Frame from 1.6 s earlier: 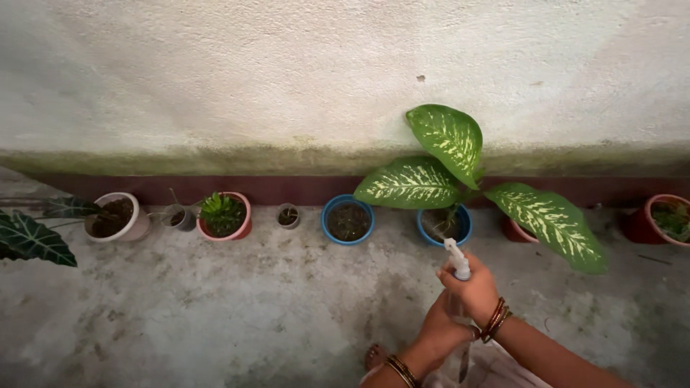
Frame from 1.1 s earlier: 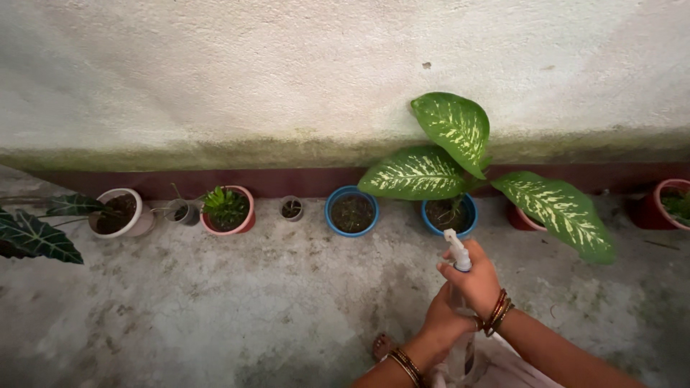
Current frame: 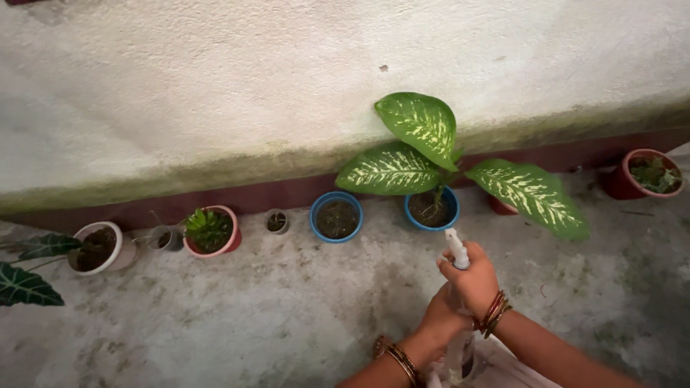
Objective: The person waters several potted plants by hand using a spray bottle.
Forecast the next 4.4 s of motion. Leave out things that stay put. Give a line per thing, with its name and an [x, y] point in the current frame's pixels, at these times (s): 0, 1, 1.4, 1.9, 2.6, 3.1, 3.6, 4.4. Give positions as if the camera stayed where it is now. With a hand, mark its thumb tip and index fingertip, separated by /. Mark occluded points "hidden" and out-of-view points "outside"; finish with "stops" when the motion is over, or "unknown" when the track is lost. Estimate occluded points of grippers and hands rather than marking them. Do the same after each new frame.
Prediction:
clear spray bottle with white nozzle and blue collar: [460, 299] [475, 307] [475, 309] [477, 309] [477, 309] [477, 310] [472, 309] [465, 305]
left hand: [480, 322]/[475, 284] [488, 332]/[483, 298] [489, 334]/[484, 303] [486, 338]/[486, 310] [482, 340]/[483, 309] [484, 341]/[488, 311] [480, 340]/[476, 310] [473, 333]/[472, 297]
right hand: [441, 262]/[450, 257] [462, 267]/[468, 271] [463, 267]/[470, 269] [467, 268]/[475, 271] [470, 273]/[475, 279] [471, 272]/[477, 278] [465, 273]/[467, 276] [457, 271]/[459, 273]

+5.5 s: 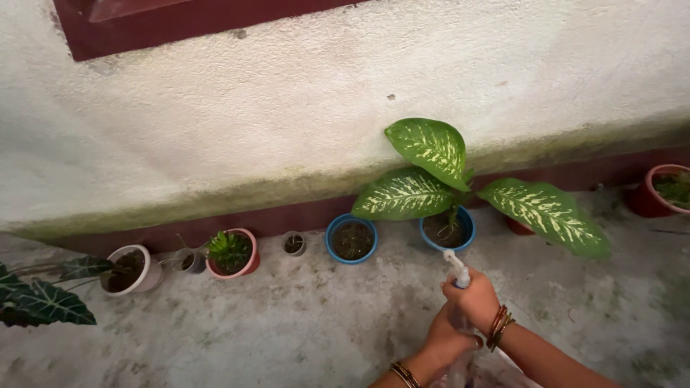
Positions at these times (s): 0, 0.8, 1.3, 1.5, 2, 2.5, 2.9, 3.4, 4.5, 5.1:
clear spray bottle with white nozzle and blue collar: [460, 315] [505, 321] [540, 322] [551, 326] [569, 337] [572, 333] [568, 334] [543, 312] [538, 321] [535, 323]
left hand: [483, 343]/[475, 301] [517, 351]/[514, 318] [558, 346]/[542, 315] [571, 347]/[556, 325] [588, 353]/[569, 337] [596, 351]/[581, 329] [590, 354]/[576, 333] [568, 312]/[538, 281] [582, 293]/[542, 274] [579, 292]/[550, 285]
right hand: [443, 285]/[449, 284] [495, 283]/[503, 278] [537, 282]/[541, 283] [547, 283]/[553, 281] [562, 290]/[568, 290] [563, 295]/[575, 295] [560, 297]/[571, 297] [554, 326]/[562, 295] [517, 316]/[537, 301] [508, 327]/[531, 315]

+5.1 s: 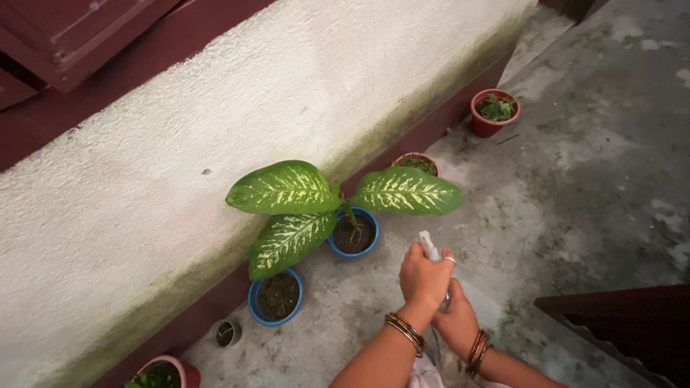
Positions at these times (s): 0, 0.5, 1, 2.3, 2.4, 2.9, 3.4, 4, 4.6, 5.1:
clear spray bottle with white nozzle and blue collar: [439, 293] [435, 293] [430, 299] [445, 299] [449, 299] [456, 298] [459, 300] [464, 304] stops
left hand: [450, 252]/[431, 256] [449, 258]/[426, 253] [440, 265]/[417, 260] [462, 266]/[438, 265] [468, 264]/[441, 258] [474, 265]/[447, 261] [478, 269]/[455, 267] [486, 275]/[463, 271] stops
right hand: [425, 308]/[438, 283] [416, 307]/[433, 273] [407, 309]/[432, 268] [427, 307]/[441, 274] [427, 305]/[444, 274] [436, 302]/[450, 274] [437, 306]/[453, 277] [440, 308]/[468, 279] stops

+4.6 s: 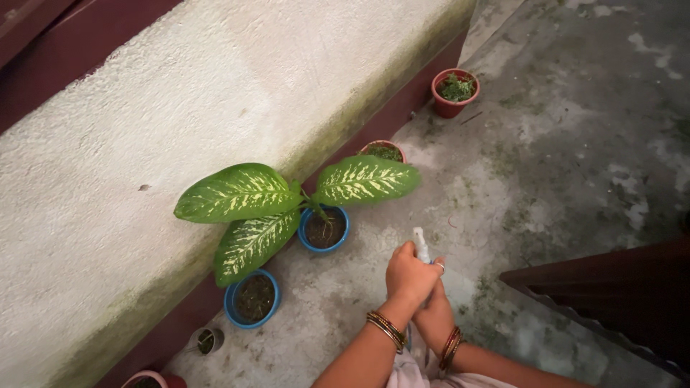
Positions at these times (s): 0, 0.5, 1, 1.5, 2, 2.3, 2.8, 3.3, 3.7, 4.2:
clear spray bottle with white nozzle and blue collar: [424, 291] [426, 292] [424, 295] [427, 296] [429, 296] [428, 296] [426, 296] [423, 294] [417, 294] [405, 297]
left hand: [442, 262]/[418, 257] [443, 264]/[422, 257] [440, 264]/[418, 261] [444, 268]/[424, 258] [448, 267]/[426, 257] [446, 270]/[425, 264] [442, 271]/[423, 263] [440, 266]/[420, 259] [431, 264]/[410, 257] [415, 266]/[393, 262]
right hand: [401, 299]/[428, 268] [402, 295]/[428, 266] [403, 298]/[432, 268] [405, 299]/[427, 275] [405, 296]/[425, 278] [403, 297]/[422, 278] [401, 298]/[431, 270] [401, 297]/[432, 267] [395, 299]/[412, 274] [384, 307]/[401, 282]

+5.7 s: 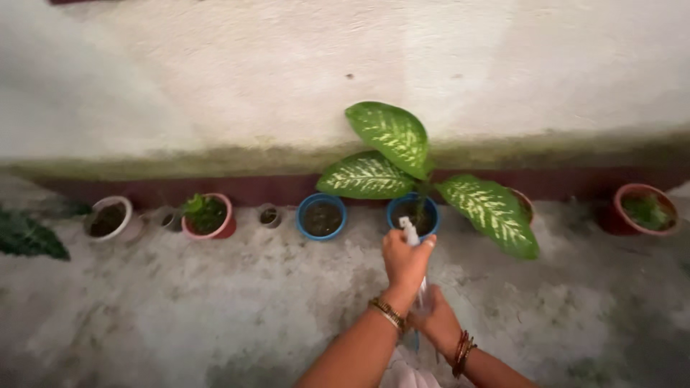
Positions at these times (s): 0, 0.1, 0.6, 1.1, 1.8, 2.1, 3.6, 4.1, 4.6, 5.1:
clear spray bottle with white nozzle and blue collar: [418, 282] [404, 291] [365, 284] [345, 277] [335, 283] [329, 284] [318, 278] [316, 282] [317, 287] [322, 287]
left hand: [433, 236]/[410, 237] [408, 245]/[388, 249] [369, 244]/[353, 251] [350, 241]/[335, 246] [337, 243]/[319, 247] [333, 247]/[319, 253] [316, 239]/[306, 245] [316, 247]/[305, 250] [318, 251]/[305, 253] [326, 254]/[315, 256]
right hand: [406, 314]/[417, 292] [401, 326]/[403, 300] [355, 316]/[365, 294] [333, 308]/[349, 285] [326, 314]/[340, 294] [317, 315]/[332, 296] [311, 306]/[327, 278] [306, 311]/[323, 284] [311, 318]/[325, 294] [314, 321]/[332, 295]

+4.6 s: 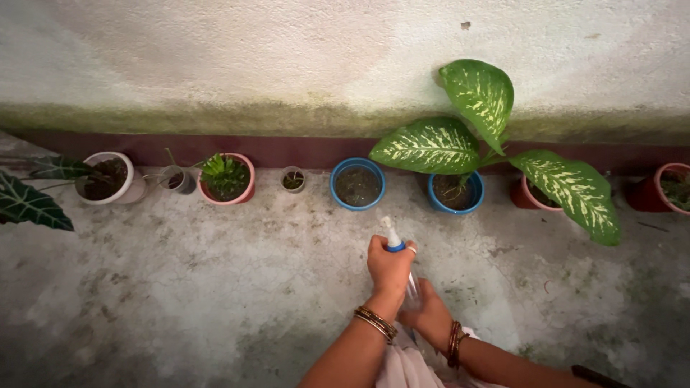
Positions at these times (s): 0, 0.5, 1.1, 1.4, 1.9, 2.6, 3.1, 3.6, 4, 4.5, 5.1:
clear spray bottle with white nozzle and blue collar: [408, 282] [411, 282] [414, 281] [410, 280] [409, 277] [414, 277] [428, 263] [414, 249] [372, 238] [336, 236] [330, 231]
left hand: [413, 243]/[395, 245] [420, 247]/[403, 247] [429, 249]/[409, 250] [423, 244]/[398, 241] [421, 241]/[400, 243] [423, 239]/[398, 237] [434, 223]/[411, 225] [412, 210]/[395, 220] [370, 200]/[353, 209] [333, 200]/[318, 203] [327, 193]/[314, 199]
right hand: [401, 315]/[409, 286] [402, 317]/[415, 287] [403, 313]/[415, 284] [402, 316]/[411, 291] [402, 311]/[410, 283] [402, 311]/[413, 284] [424, 296]/[430, 275] [420, 285]/[417, 256] [371, 270]/[374, 242] [337, 266]/[347, 231] [329, 263]/[336, 238]

